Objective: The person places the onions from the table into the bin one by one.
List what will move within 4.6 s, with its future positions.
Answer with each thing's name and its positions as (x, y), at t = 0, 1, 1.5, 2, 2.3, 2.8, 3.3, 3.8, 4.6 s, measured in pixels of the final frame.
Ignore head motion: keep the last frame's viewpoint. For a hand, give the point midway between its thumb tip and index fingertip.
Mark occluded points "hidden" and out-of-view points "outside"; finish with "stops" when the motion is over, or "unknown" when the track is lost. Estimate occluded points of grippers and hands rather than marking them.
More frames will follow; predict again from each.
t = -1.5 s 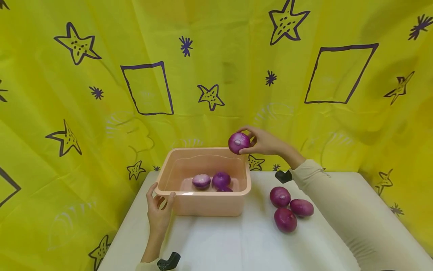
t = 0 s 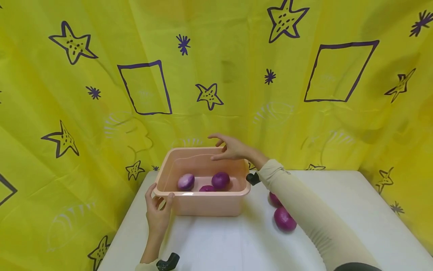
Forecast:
red onion: (301, 207) (301, 207) (301, 207) (301, 207) (301, 206) (302, 205) (304, 203) (307, 179) (297, 153)
right hand: (213, 148) (267, 161) (296, 178) (302, 198) (304, 205) (305, 207) (307, 204) (309, 180) (300, 156)

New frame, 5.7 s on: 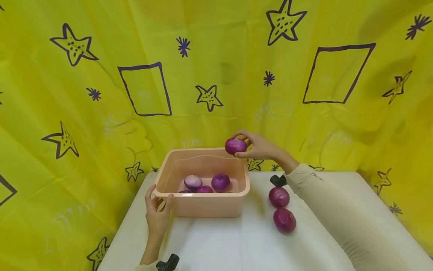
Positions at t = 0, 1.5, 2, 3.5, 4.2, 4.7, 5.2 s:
red onion: (236, 147) (212, 180) stops
red onion: (279, 197) (279, 197) (279, 197) (279, 197) (280, 195) (282, 191) (283, 168)
right hand: (237, 148) (207, 154) (225, 152) (284, 192) (284, 195) (285, 190) (289, 168)

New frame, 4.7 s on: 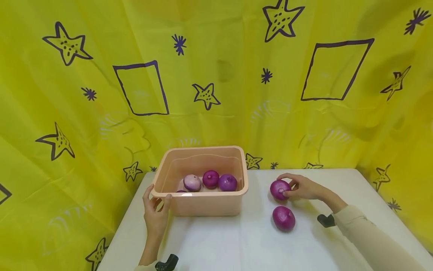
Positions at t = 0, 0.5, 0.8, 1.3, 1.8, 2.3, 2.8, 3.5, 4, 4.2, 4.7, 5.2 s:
red onion: (280, 190) (281, 167) (281, 156) (270, 151) (239, 147) (210, 152) (203, 156) (213, 188) stops
right hand: (284, 188) (287, 166) (286, 156) (276, 149) (243, 146) (213, 151) (206, 156) (206, 154) (222, 153) (236, 155) (270, 172) (283, 197)

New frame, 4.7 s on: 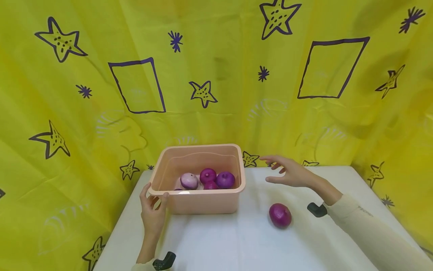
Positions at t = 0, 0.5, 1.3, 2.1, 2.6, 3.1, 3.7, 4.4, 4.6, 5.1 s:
red onion: (280, 215) (280, 215) (280, 215) (280, 207) (257, 211) (257, 211) (258, 211) (258, 207) (265, 198) (270, 163)
right hand: (266, 170) (280, 195) (283, 215) (283, 206) (274, 192) (274, 194) (261, 204) (260, 205) (265, 197) (270, 161)

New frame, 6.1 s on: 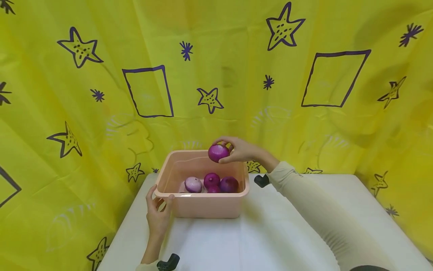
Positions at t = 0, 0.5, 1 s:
red onion: (219, 153) (206, 158) (207, 163)
right hand: (219, 155) (206, 160) (206, 165)

